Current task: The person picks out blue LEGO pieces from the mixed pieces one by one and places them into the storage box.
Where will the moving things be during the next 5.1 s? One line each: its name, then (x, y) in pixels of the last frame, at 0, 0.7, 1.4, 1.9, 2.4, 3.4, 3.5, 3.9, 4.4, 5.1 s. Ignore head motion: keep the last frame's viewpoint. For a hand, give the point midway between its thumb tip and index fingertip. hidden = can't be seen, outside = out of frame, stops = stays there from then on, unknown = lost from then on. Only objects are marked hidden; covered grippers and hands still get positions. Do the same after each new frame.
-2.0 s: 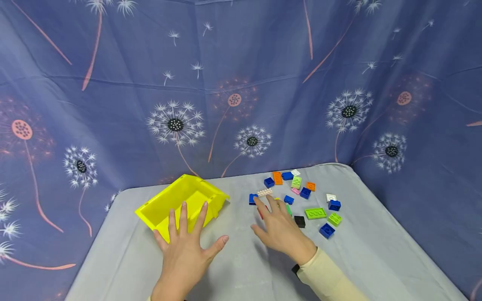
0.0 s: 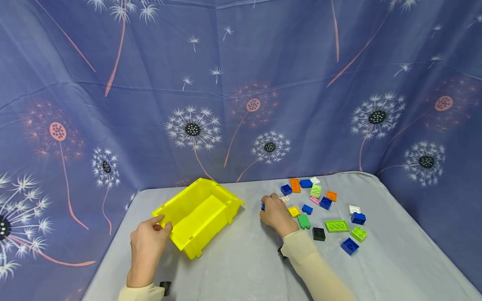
blue LEGO brick: (263, 207) (264, 208) (263, 204) (257, 193) (242, 191) (199, 202) (198, 204) (195, 213) (195, 220) (196, 229)
right hand: (267, 208) (267, 211) (264, 205) (257, 192) (241, 192) (198, 204) (197, 207) (200, 216) (198, 220) (194, 223)

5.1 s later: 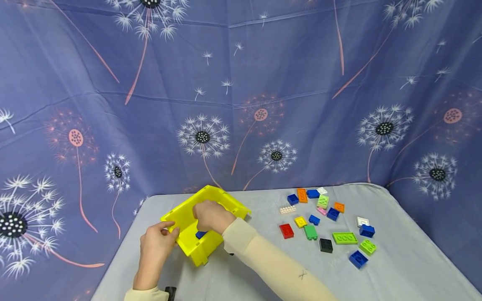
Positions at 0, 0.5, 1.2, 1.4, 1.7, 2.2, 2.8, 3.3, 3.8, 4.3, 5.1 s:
dark blue square LEGO brick: (293, 199) (293, 199) (293, 199) (293, 199) (293, 199) hidden hidden hidden hidden (278, 192) (257, 179)
right hand: (201, 226) (206, 205) (261, 185) (276, 185) (286, 187) (292, 193) (292, 202) (290, 203) (288, 203) (282, 196) (259, 182)

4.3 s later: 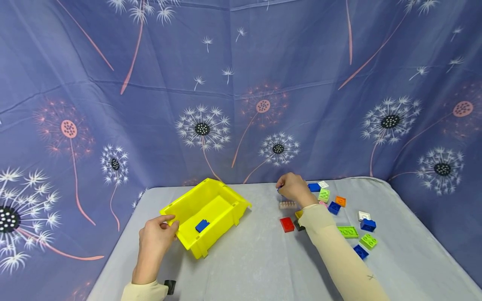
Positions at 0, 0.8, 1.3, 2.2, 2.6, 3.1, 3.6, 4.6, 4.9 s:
dark blue square LEGO brick: (279, 186) (259, 174) (240, 174) (210, 190) (204, 195) (204, 200) (204, 206) hidden hidden
right hand: (283, 191) (261, 176) (240, 178) (209, 193) (205, 198) (206, 205) (209, 211) (212, 214) (211, 216)

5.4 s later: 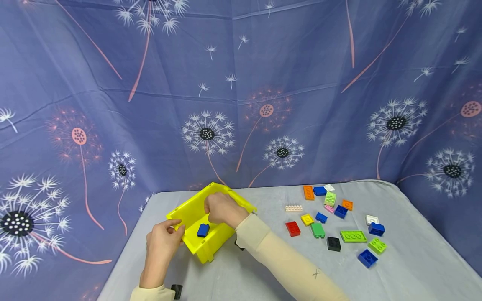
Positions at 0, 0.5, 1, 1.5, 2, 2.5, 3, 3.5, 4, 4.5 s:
right hand: (216, 219) (216, 209) (225, 194) (248, 187) (278, 182) (303, 183) (316, 185) (320, 194) stops

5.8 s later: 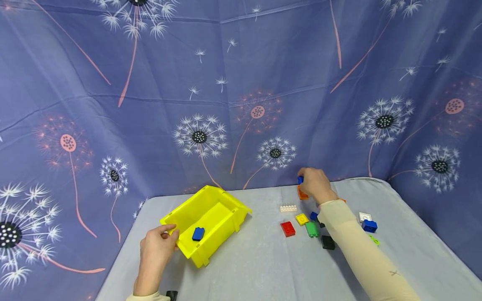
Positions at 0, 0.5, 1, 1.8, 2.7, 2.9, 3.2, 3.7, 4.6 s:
blue rectangular LEGO brick: (300, 179) (288, 177) (270, 171) (227, 190) (208, 214) (208, 216) (209, 220) (190, 247) (190, 247)
right hand: (307, 181) (290, 176) (270, 172) (226, 192) (208, 217) (209, 219) (210, 222) (209, 222) (226, 203)

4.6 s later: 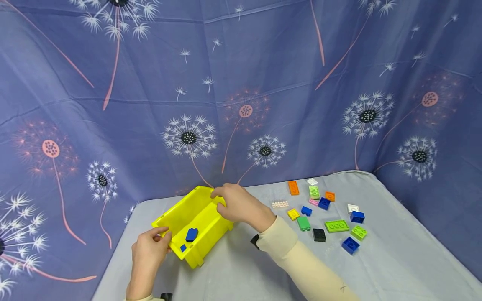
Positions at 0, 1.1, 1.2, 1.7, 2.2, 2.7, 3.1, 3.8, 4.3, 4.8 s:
small blue LEGO brick: (307, 211) (307, 211) (307, 211) (307, 211) (307, 211) hidden hidden (293, 192) (268, 177) (240, 178)
right hand: (218, 202) (298, 180) (303, 180) (306, 189) (306, 205) (307, 211) (309, 213) (294, 194) (267, 180) (238, 181)

